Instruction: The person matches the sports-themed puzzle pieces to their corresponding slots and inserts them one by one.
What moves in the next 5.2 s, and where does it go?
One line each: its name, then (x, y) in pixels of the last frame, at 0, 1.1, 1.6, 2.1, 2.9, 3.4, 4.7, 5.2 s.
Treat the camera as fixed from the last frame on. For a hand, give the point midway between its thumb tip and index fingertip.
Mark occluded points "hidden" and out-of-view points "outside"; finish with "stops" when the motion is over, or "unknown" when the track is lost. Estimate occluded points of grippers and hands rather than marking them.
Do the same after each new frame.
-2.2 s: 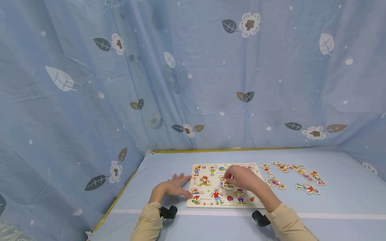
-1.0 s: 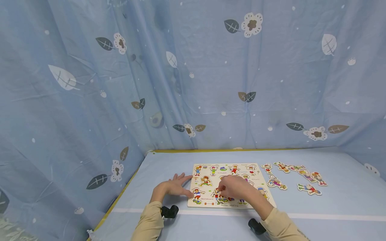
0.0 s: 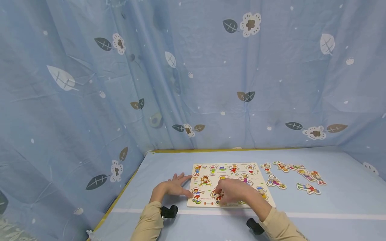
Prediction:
skateboarding child puzzle piece: (218, 197) (208, 196) (198, 196) stops
right hand: (217, 201) (206, 200) (196, 198) (196, 199) (195, 198) (197, 192) (235, 162) (250, 153)

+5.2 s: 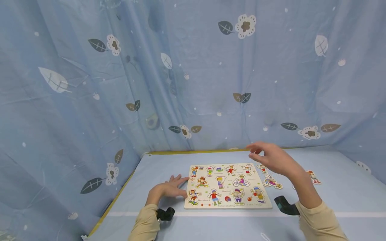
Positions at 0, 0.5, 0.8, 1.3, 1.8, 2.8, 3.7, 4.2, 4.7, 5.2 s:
right hand: (246, 154) (253, 151) (257, 152) (261, 153) (262, 156) (266, 170) (268, 178) stops

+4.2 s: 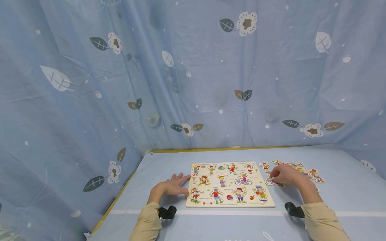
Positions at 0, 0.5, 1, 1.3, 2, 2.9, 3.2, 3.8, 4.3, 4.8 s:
child on bicycle puzzle piece: (274, 180) (274, 180) (274, 180) (274, 180) (274, 178) (271, 175) (270, 173) (270, 172) stops
right hand: (271, 179) (271, 179) (271, 179) (272, 179) (272, 177) (270, 176) (270, 175) (268, 172) stops

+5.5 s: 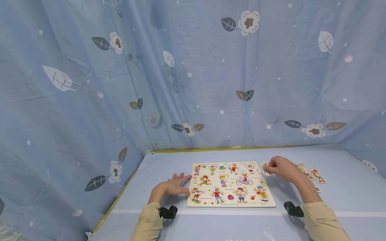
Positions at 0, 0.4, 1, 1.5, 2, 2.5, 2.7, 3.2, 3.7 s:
child on bicycle puzzle piece: (270, 170) (268, 170) (261, 170) (250, 178) (248, 180) (246, 180) stops
right hand: (266, 171) (264, 170) (258, 170) (252, 179) (254, 185) (251, 184) (250, 184) (245, 182) (246, 182)

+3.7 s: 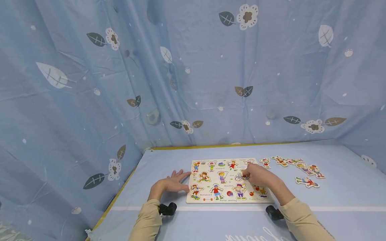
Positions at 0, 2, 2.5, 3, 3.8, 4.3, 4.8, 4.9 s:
red-shirted roller skater puzzle piece: (308, 182) (308, 182) (308, 182) (308, 182) (306, 179) (304, 178) (300, 173) (300, 172)
right hand: (245, 179) (303, 164) (310, 175) (305, 185) unknown

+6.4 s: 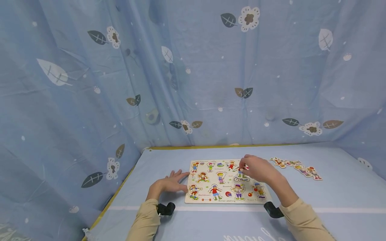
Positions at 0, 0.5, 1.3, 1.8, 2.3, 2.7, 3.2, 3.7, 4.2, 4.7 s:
red-shirted roller skater puzzle piece: (242, 171) (230, 180) (222, 191) (218, 192) stops
right hand: (239, 173) (227, 182) (222, 194) (220, 195) (216, 194) (215, 195) (215, 195) (219, 184) (238, 164) (266, 149)

